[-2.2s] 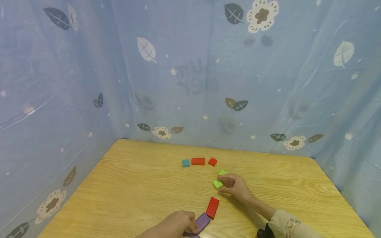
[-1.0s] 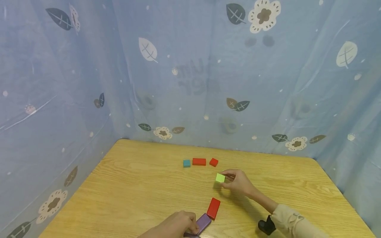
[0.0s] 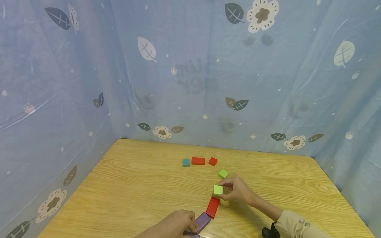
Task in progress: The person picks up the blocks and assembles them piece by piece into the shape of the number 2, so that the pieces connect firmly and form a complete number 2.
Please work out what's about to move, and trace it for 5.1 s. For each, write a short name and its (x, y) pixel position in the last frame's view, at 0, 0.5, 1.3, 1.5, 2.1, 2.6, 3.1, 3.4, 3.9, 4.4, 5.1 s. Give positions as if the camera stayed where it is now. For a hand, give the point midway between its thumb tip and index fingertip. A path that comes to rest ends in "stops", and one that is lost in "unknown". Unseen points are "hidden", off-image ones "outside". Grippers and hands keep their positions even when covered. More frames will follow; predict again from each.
right hand: (218, 193) (218, 192) (217, 194) (216, 194) (216, 195) (217, 194) (229, 162) (228, 165) (224, 171) (224, 172) (220, 170)

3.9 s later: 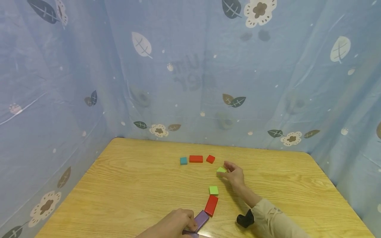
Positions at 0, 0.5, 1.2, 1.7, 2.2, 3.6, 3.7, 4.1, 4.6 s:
small green square block: (221, 171) (223, 168) (218, 166) (214, 169) (208, 172) (204, 181) stops
right hand: (222, 168) (222, 169) (218, 167) (213, 169) (207, 173) (202, 183) stops

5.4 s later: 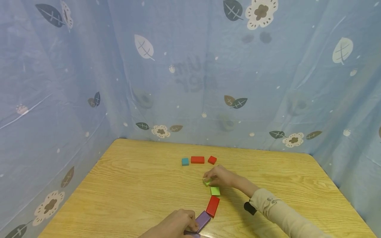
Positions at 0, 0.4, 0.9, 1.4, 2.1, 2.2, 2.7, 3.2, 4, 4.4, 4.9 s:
right hand: (207, 184) (208, 183) (211, 184) (212, 185) (212, 185) (211, 185) (213, 181) (220, 151) (216, 154) unknown

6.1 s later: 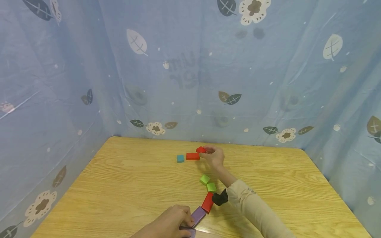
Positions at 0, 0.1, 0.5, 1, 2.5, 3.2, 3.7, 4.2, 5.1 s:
small red square block: (201, 150) (199, 151) (193, 152) (189, 157) (191, 162) (193, 165) (194, 168) (195, 174) (197, 175)
right hand: (202, 152) (200, 152) (195, 154) (189, 159) (192, 164) (194, 167) (195, 169) (196, 174) (197, 176)

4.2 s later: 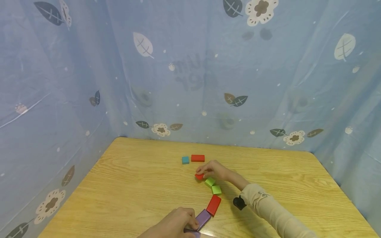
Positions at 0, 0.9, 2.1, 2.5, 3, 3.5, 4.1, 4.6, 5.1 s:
right hand: (201, 176) (202, 178) (199, 178) (201, 178) (201, 171) (209, 146) (207, 155) (204, 158) (203, 159)

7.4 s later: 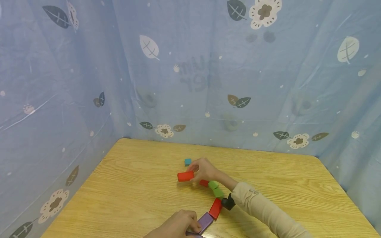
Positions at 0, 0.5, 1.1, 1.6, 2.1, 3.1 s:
long red rectangular block: (186, 177) (188, 181) (191, 182) stops
right hand: (190, 178) (192, 183) (194, 184) (195, 184) (196, 184) (215, 138)

